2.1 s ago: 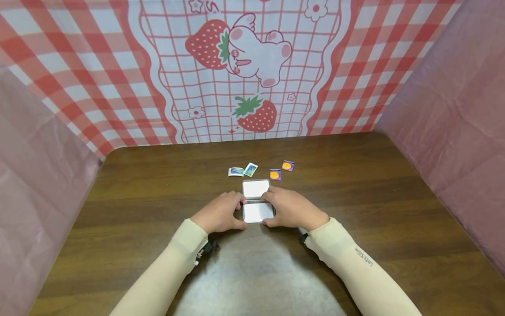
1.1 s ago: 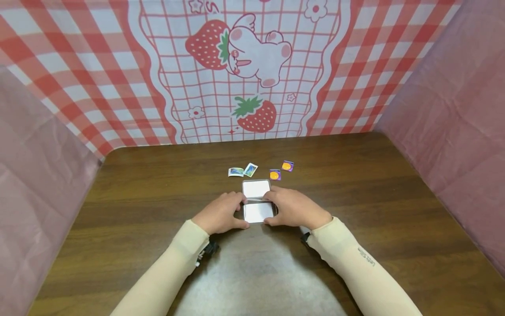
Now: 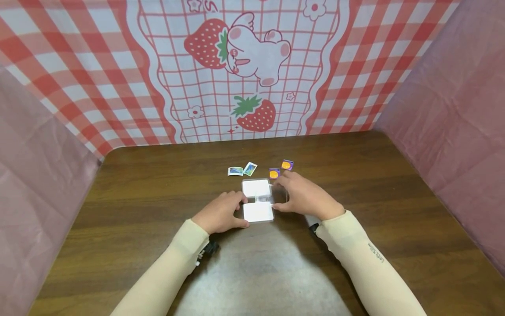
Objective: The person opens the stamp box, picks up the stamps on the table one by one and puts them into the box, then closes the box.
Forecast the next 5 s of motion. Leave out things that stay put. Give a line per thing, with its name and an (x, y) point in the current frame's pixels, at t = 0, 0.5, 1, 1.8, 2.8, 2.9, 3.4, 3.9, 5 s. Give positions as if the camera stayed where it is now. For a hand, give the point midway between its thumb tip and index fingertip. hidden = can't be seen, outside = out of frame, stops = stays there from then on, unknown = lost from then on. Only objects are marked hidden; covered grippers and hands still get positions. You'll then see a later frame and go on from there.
clear plastic box lid: (270, 195) (274, 193) (279, 190) (286, 188) (295, 183) (296, 183) (303, 181) (309, 181) (313, 182)
right hand: (278, 197) (283, 195) (287, 192) (292, 190) (302, 185) (303, 185) (311, 182) (316, 182) (320, 184)

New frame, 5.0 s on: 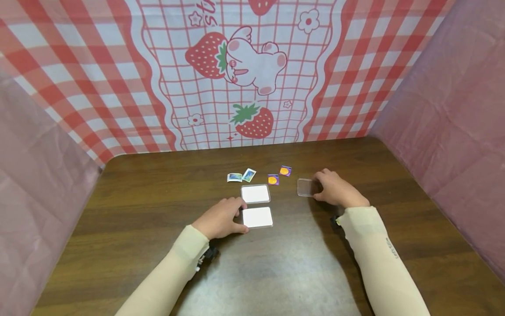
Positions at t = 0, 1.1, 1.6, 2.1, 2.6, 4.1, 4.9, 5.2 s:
left hand: (252, 219) (253, 218) (253, 218) (249, 212) (243, 199) (249, 194) stops
right hand: (317, 189) (317, 188) (316, 188) (316, 187) (312, 185) (263, 193) stops

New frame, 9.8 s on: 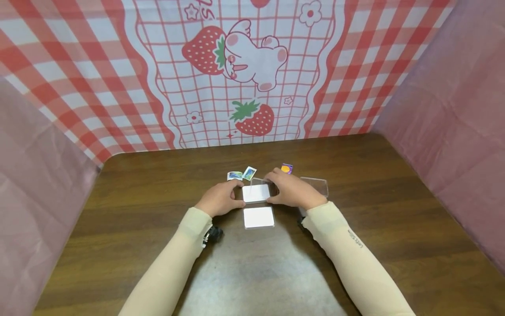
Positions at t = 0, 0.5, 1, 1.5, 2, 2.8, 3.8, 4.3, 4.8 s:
clear plastic box lid: (264, 189) (274, 192) (286, 194) (296, 199) (306, 201) (314, 209) (316, 211) (312, 211) (312, 211)
right hand: (270, 191) (281, 194) (291, 196) (302, 203) (313, 204) (322, 210) (321, 208) (293, 189) (281, 188)

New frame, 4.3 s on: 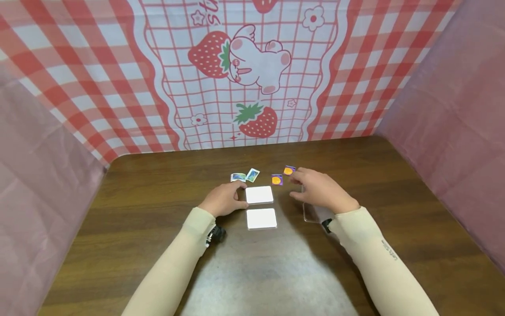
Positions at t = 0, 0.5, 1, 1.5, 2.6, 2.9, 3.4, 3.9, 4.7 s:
left hand: (253, 195) (253, 195) (253, 195) (250, 195) (254, 219) stops
right hand: (295, 190) (284, 189) (285, 189) (287, 188) (288, 188) (289, 188) (289, 188) (290, 187) (289, 180)

